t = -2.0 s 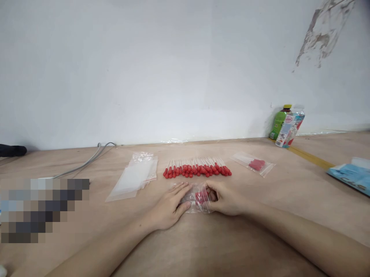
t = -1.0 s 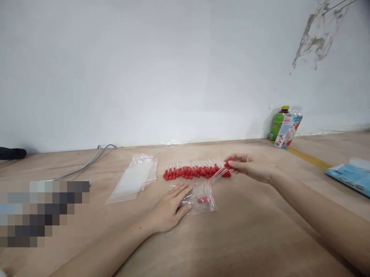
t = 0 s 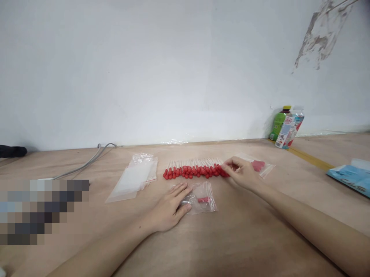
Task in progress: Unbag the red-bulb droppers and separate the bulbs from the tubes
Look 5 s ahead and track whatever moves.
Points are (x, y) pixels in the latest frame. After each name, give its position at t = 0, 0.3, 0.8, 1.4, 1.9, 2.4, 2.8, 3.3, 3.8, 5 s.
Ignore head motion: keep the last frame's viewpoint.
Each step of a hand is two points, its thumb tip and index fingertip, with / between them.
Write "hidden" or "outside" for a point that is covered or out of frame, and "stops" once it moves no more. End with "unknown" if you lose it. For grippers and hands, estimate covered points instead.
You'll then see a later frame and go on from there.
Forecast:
clear zip bag: (198, 199) (198, 200) (189, 201) (183, 200) (183, 208) (147, 168) (141, 171) (136, 176) stops
clear zip bag: (257, 165) (257, 165) (257, 165) (257, 165) (251, 162) (258, 165) (229, 209) (207, 214) (201, 210) (205, 213)
red-bulb dropper: (199, 200) (200, 200) (223, 170) (210, 165) hidden hidden hidden hidden hidden hidden
bunch of red-bulb droppers: (257, 166) (257, 166) (257, 166) (257, 166) (251, 162) (260, 168) (231, 213) (204, 219) (201, 214) (203, 214)
small bunch of red-bulb droppers: hidden hidden hidden hidden hidden (255, 169) (222, 213) (199, 207) (196, 201) hidden
right hand: (222, 167)/(222, 169) (209, 204)/(207, 200) (225, 168)/(226, 168) (207, 164)/(210, 166) (242, 163)/(249, 160) (252, 162)/(256, 166) (219, 200)/(214, 171) (216, 193)/(216, 188) (207, 226)/(195, 201) (193, 199)/(188, 204)

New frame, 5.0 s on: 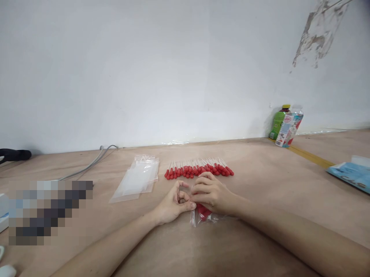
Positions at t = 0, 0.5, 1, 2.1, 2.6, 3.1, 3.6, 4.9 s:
clear zip bag: (205, 209) (205, 208) (202, 206) (203, 199) stops
bunch of red-bulb droppers: (204, 212) (203, 212) (201, 210) (200, 200) (196, 197) (192, 196) (157, 164) (164, 173)
left hand: (197, 205)/(189, 189) (196, 199)/(191, 187) (190, 196)/(187, 188) (198, 210)/(201, 198) (192, 202)/(198, 199) (188, 197)/(191, 199) (153, 167)/(154, 167) (190, 194)/(191, 191)
right hand: (195, 198)/(190, 203) (197, 198)/(194, 204) (199, 199)/(195, 204) (214, 200)/(210, 193) (214, 202)/(209, 191) stops

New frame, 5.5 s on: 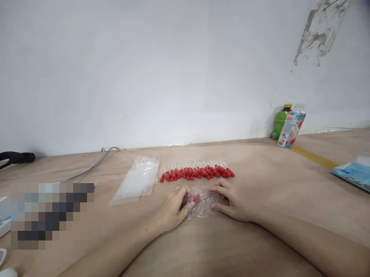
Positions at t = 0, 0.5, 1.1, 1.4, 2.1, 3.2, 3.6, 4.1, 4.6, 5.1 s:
clear zip bag: (203, 202) (202, 200) (202, 200) (200, 200) (175, 166) (144, 170) stops
small bunch of red-bulb droppers: (197, 199) (148, 155) (165, 171) hidden hidden hidden hidden hidden hidden hidden
red rubber bulb: hidden hidden hidden hidden hidden hidden hidden (188, 191) (191, 194) (195, 197)
left hand: (192, 202)/(190, 202) (146, 158)/(145, 155) (160, 176)/(168, 168) (179, 188)/(182, 183) (166, 173)/(162, 167) (172, 170)/(172, 172) (169, 170)/(171, 170) (183, 194)/(184, 188) (191, 198)/(195, 186) (197, 196)/(201, 196)
right hand: (215, 206)/(208, 193) (215, 206)/(207, 193) (214, 206)/(208, 194) (214, 209)/(205, 193) (216, 208)/(206, 189) (215, 208)/(208, 194) (215, 207)/(208, 194) (212, 198)/(207, 177) (201, 194)/(196, 192) (205, 196)/(200, 200)

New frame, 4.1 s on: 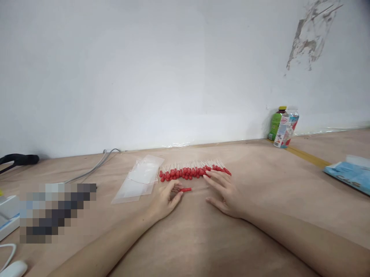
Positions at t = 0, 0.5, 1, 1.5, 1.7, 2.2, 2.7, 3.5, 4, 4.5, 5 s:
red rubber bulb: (186, 189) (188, 191) (192, 194) (191, 194) (190, 194) (162, 175) (146, 164) hidden hidden (147, 175) (147, 175)
clear glass dropper tube: (198, 189) (198, 191) (198, 195) (198, 196) (198, 196) (198, 196) (194, 187) (184, 191) stops
red rubber bulb: hidden hidden hidden hidden hidden hidden hidden hidden (163, 178) (185, 190) (190, 196)
left hand: (182, 192)/(183, 187) (190, 197)/(193, 185) (195, 195)/(199, 195) (194, 196)/(199, 198) (192, 197)/(199, 199) (188, 195)/(193, 199) (148, 167)/(150, 161) (171, 177)/(165, 179) (167, 174)/(164, 178) (181, 192)/(181, 191) (194, 197)/(196, 193)
right hand: (210, 197)/(204, 176) (198, 193)/(194, 191) (202, 194)/(198, 198) (204, 196)/(198, 198) (206, 196)/(198, 197) (210, 194)/(200, 194) (201, 189)/(193, 186) (177, 203)/(182, 194) (197, 198)/(196, 192) (200, 196)/(195, 178) (199, 198)/(192, 193)

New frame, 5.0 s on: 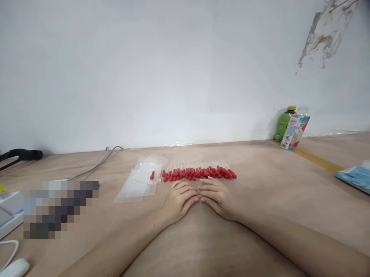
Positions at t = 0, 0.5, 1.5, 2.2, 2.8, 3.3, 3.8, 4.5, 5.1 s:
red rubber bulb: (195, 198) (194, 199) (183, 195) (150, 175) stops
clear glass dropper tube: (201, 197) (199, 199) (205, 195) (193, 188) (191, 191) (190, 193) stops
red rubber bulb: hidden hidden hidden hidden hidden (186, 188) (193, 194) (195, 200) (194, 202)
clear glass dropper tube: hidden hidden hidden hidden hidden (199, 186) (205, 195) (200, 200) (200, 201)
left hand: (198, 199)/(200, 194) (194, 199)/(200, 198) (184, 195)/(188, 195) (157, 170)/(156, 168) (175, 175)/(176, 175) (180, 190)/(183, 186) (195, 203)/(197, 189) (196, 200)/(199, 200) (194, 203)/(198, 203)
right hand: (203, 199)/(196, 194) (203, 201)/(197, 204) (213, 199)/(203, 195) (197, 191)/(192, 191) (183, 198)/(184, 191) (208, 194)/(206, 174) (208, 196)/(205, 197) (204, 202)/(196, 199) (210, 204)/(198, 199)

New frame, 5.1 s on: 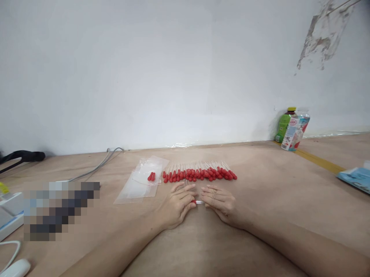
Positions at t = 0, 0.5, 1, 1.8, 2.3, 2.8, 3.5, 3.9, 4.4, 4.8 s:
red rubber bulb: (194, 202) (155, 165) (149, 175) (154, 177) stops
clear glass dropper tube: (201, 202) (201, 187) (193, 190) (192, 193) stops
red rubber bulb: hidden hidden hidden hidden (180, 182) (189, 195) (192, 201) (191, 202) (190, 204) (175, 193)
clear glass dropper tube: hidden hidden hidden hidden (191, 174) (198, 196) (197, 201) (197, 202) (197, 204) (203, 192)
left hand: (195, 204)/(198, 204) (154, 168)/(157, 163) (151, 171)/(148, 172) (183, 176)/(181, 174) (175, 186)/(179, 184) (182, 199)/(187, 194) (193, 201)/(199, 197) (191, 203)/(195, 204) (190, 204)/(191, 206) (177, 192)/(179, 194)
right hand: (210, 205)/(198, 200) (211, 193)/(201, 186) (195, 193)/(193, 194) (199, 203)/(199, 195) (204, 196)/(201, 179) (203, 199)/(195, 193) (201, 203)/(192, 201) (204, 204)/(195, 201) (205, 205)/(196, 203) (211, 196)/(201, 191)

